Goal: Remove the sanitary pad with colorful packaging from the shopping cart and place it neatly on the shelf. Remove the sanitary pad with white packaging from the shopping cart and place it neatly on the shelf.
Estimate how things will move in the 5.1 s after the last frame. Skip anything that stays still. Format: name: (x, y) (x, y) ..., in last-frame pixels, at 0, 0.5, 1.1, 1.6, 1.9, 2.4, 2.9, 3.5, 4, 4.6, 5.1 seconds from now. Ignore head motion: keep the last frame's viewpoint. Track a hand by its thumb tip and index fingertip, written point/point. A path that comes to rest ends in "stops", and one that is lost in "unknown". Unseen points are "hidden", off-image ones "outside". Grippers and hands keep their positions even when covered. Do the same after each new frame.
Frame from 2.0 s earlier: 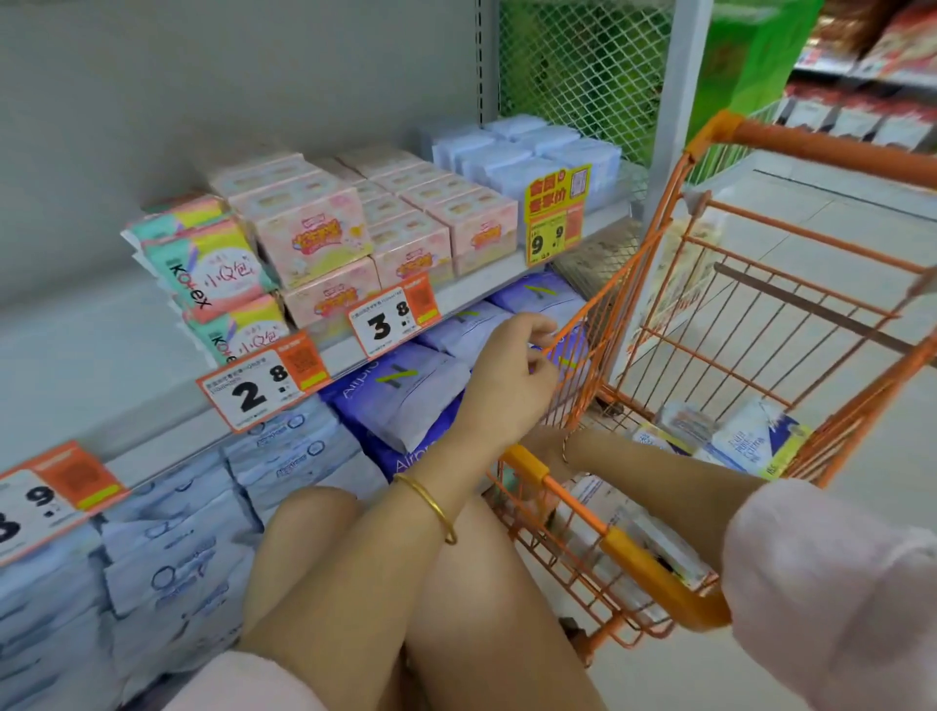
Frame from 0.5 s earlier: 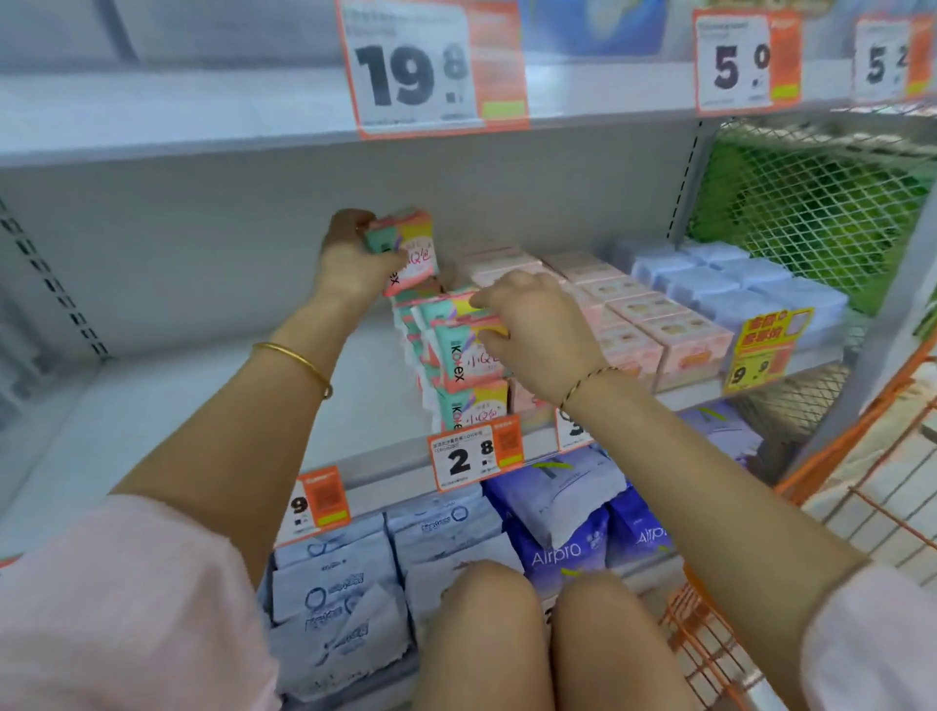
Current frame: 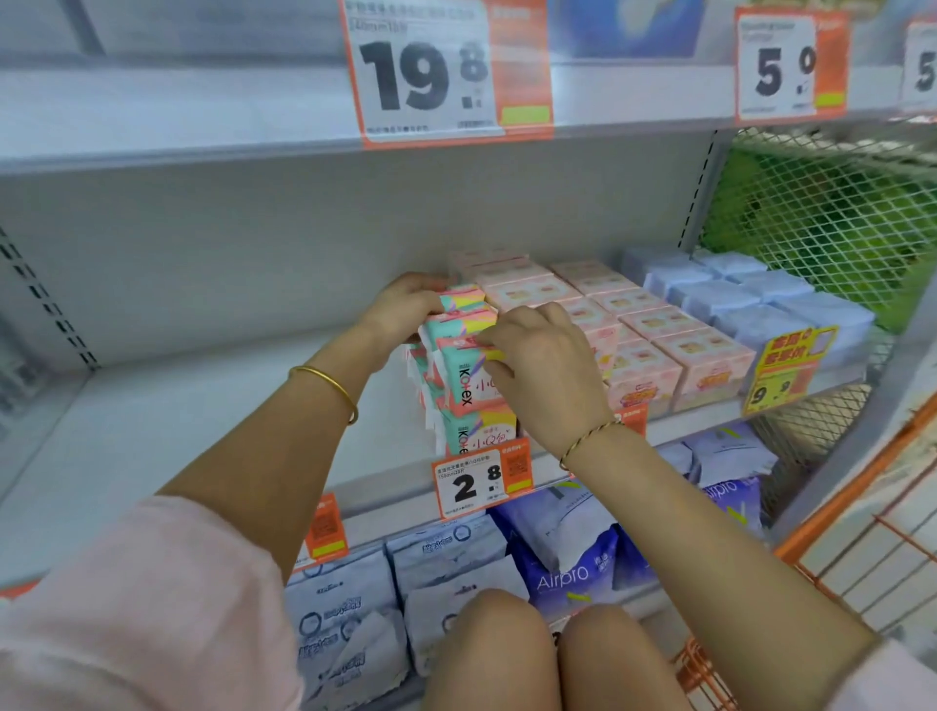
colorful Kotex pad pack: (422, 298) hidden hidden hidden hidden hidden hidden (402, 312) stops
white Pure Cotton pad pack: outside outside outside outside outside outside (372, 560) (262, 467) (280, 468) (275, 509) (275, 509)
left hand: (442, 304)/(451, 283) (425, 272)/(413, 251) (797, 608)/(812, 553) (731, 596)/(781, 553) (670, 604)/(721, 560) (742, 669)/(730, 576) (388, 508)/(342, 405) (225, 479)/(201, 419) (194, 483)/(228, 417) (689, 616)/(707, 559) (639, 616)/(684, 565)
right hand: (501, 364)/(485, 345) (541, 370)/(516, 340) outside/(893, 663) outside outside (803, 623)/(883, 664) (428, 453)/(420, 425) (375, 544)/(366, 521) (398, 551)/(388, 529) outside/(719, 709) unknown

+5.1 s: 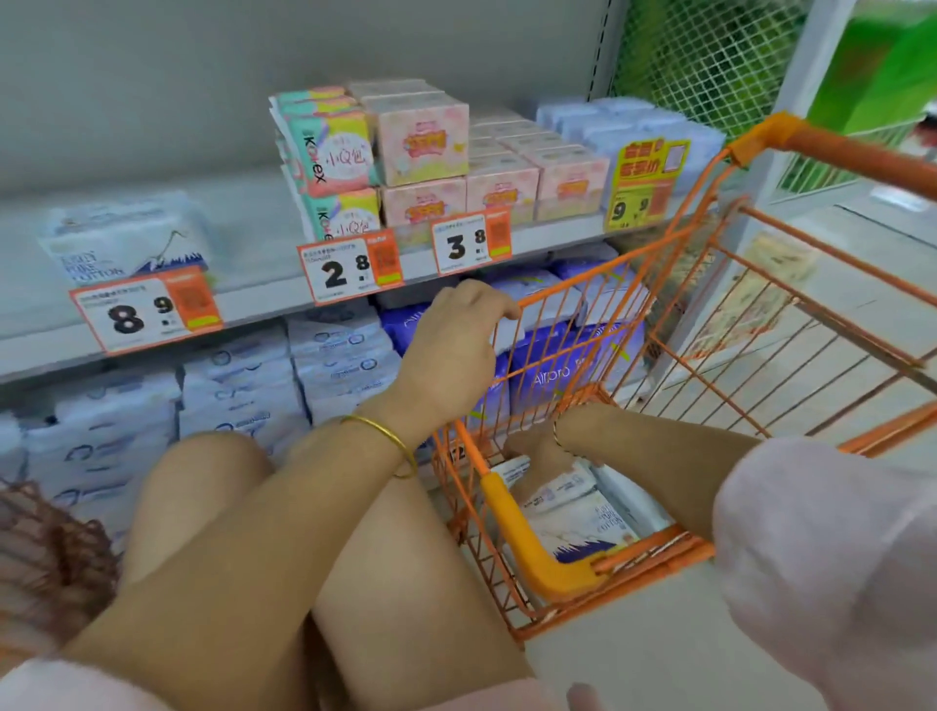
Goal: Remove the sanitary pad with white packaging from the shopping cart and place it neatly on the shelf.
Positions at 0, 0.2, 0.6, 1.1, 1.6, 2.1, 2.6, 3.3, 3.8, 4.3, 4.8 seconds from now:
white Pure Cotton pad pack: (129, 246) (129, 246) (129, 246) (129, 246) (129, 246) (112, 231) (77, 244) (103, 244) (109, 256) stops
white Pure Cotton pad pack: (547, 454) (548, 440) (551, 406) (311, 183) (181, 147) (176, 131) (183, 189) (231, 223) stops
white Pure Cotton pad pack: (632, 498) (632, 498) (632, 498) (632, 498) (632, 498) (632, 498) (632, 498) (632, 498) (632, 498) (632, 498) (614, 474)

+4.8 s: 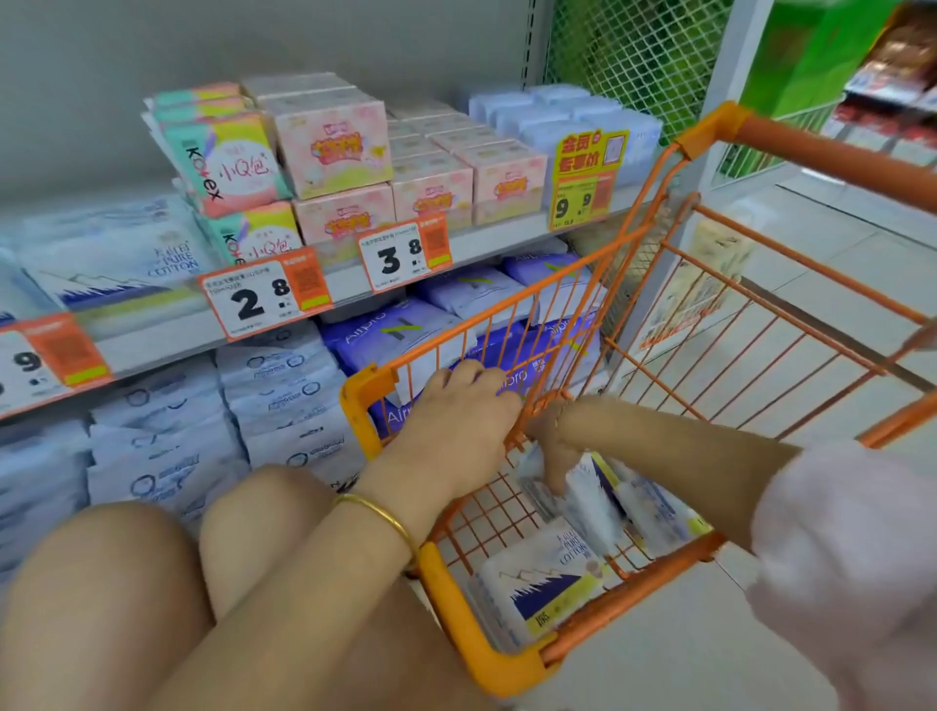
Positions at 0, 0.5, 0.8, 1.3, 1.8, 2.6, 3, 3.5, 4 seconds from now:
white Pure Cotton pad pack: (575, 498) (436, 292) (144, 225) outside outside outside outside stops
white Pure Cotton pad pack: (542, 579) (542, 579) (542, 579) (542, 579) (542, 579) (542, 579) (542, 579) (522, 540) (502, 502)
left hand: (498, 414)/(516, 387) (448, 337)/(403, 211) (181, 287)/(193, 136) outside outside outside (352, 279)/(371, 263) (477, 384)/(473, 377) (491, 354)/(495, 353)
right hand: (551, 491)/(539, 437) (440, 171)/(456, 240) (274, 91)/(271, 131) outside outside outside (446, 348)/(423, 340) unknown

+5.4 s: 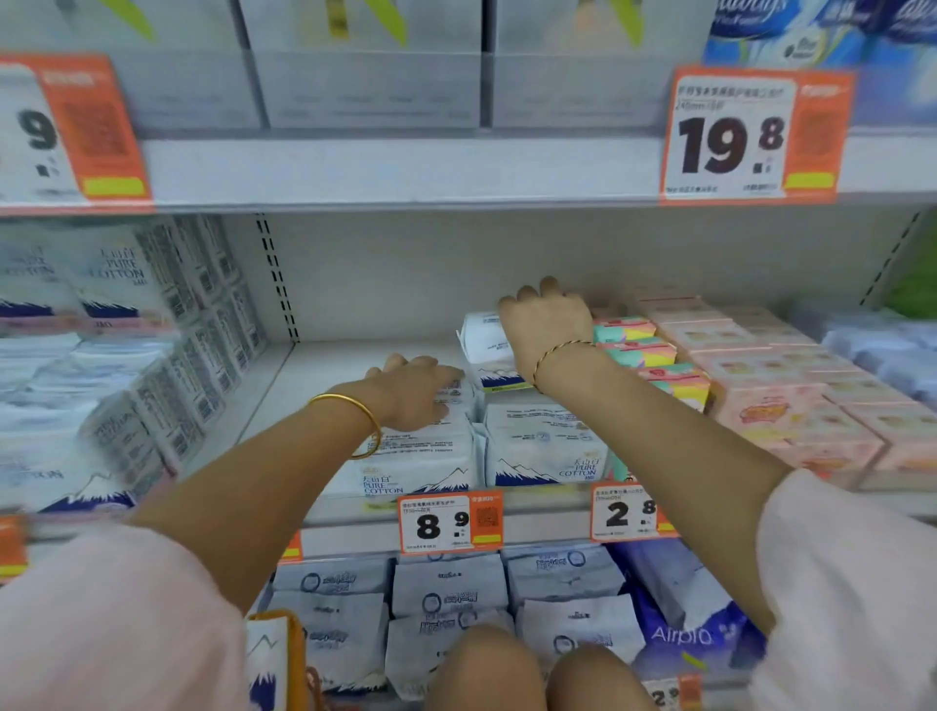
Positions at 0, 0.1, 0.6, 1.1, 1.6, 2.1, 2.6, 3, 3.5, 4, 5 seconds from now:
white Pure Cotton pad pack: (498, 349) (500, 363) (495, 376) (525, 394) stops
white Pure Cotton pad pack: outside outside outside outside outside outside outside (491, 352) (413, 341) (432, 365) (432, 365)
left hand: (445, 402)/(461, 368) (446, 402)/(457, 372) (445, 404)/(452, 373) (454, 395)/(468, 378) outside outside (807, 643)/(796, 523) (453, 381)/(467, 300) (366, 349)/(389, 320) (394, 351)/(419, 327) outside
right hand: (534, 333)/(517, 309) (534, 350)/(516, 327) (528, 368)/(510, 352) (545, 377)/(528, 378) outside outside (921, 648)/(924, 546) (508, 376)/(505, 318) (455, 356)/(437, 322) (501, 350)/(471, 332) outside

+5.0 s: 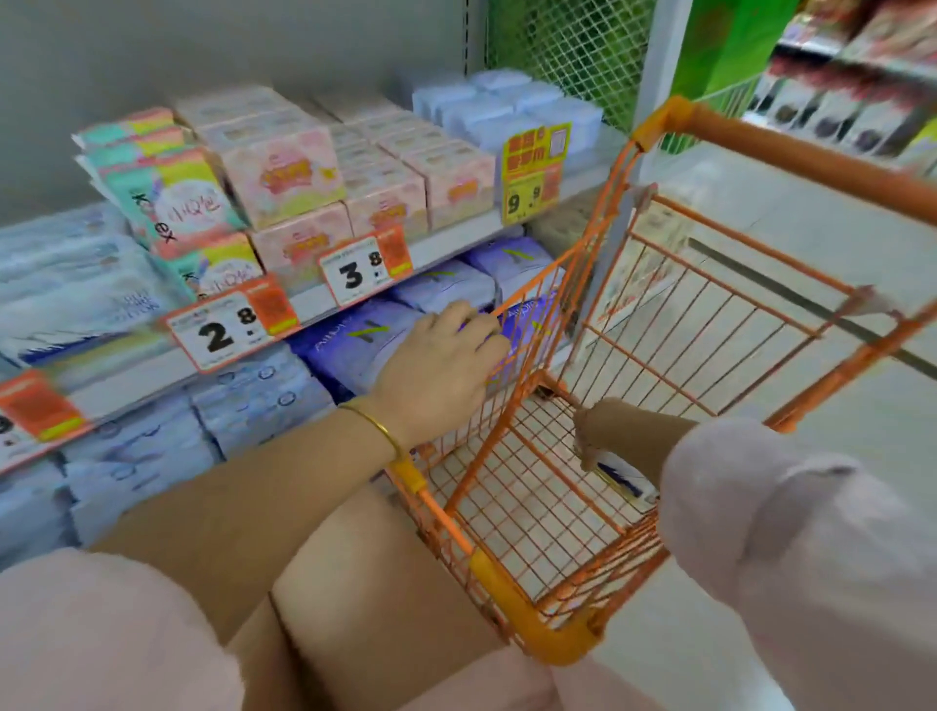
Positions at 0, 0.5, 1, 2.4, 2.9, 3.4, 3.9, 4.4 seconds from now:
white Pure Cotton pad pack: (625, 476) (616, 473) (539, 391) outside outside outside stops
left hand: (474, 371)/(483, 355) (480, 367)/(496, 353) (461, 245)/(476, 260) outside outside outside unknown
right hand: (583, 464)/(584, 424) (598, 469)/(574, 418) (502, 334)/(490, 301) outside outside outside outside outside

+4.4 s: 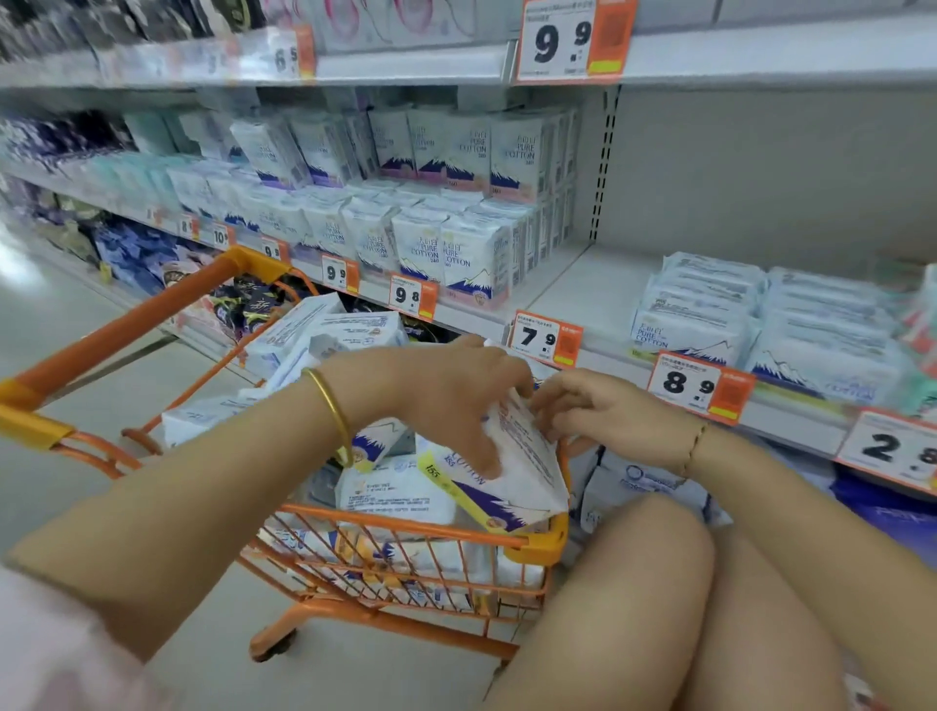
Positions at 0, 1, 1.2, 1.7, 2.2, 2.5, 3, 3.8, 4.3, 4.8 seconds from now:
white Pure Cotton pad pack: (493, 469) (724, 230) (705, 249) (685, 262) (715, 255) stops
white Pure Cotton pad pack: (373, 438) (373, 438) (373, 438) (373, 438) (373, 438) (340, 413) (340, 417) (751, 211) (816, 225) (805, 258)
left hand: (509, 463)/(539, 381) (694, 274)/(692, 254) (694, 279)/(686, 279) (644, 244)/(643, 234) (396, 338)/(407, 305) (333, 423)/(348, 360) (354, 415)/(363, 335) (690, 246)/(719, 163) (745, 269)/(741, 255) (746, 272)/(747, 256)
right hand: (552, 416)/(529, 406) (734, 228)/(756, 185) (723, 242)/(733, 208) (698, 236)/(685, 225) (440, 338)/(436, 319) (414, 337)/(407, 325) (413, 349)/(409, 330) (725, 251)/(739, 176) (845, 231)/(843, 197) (828, 270)/(808, 277)

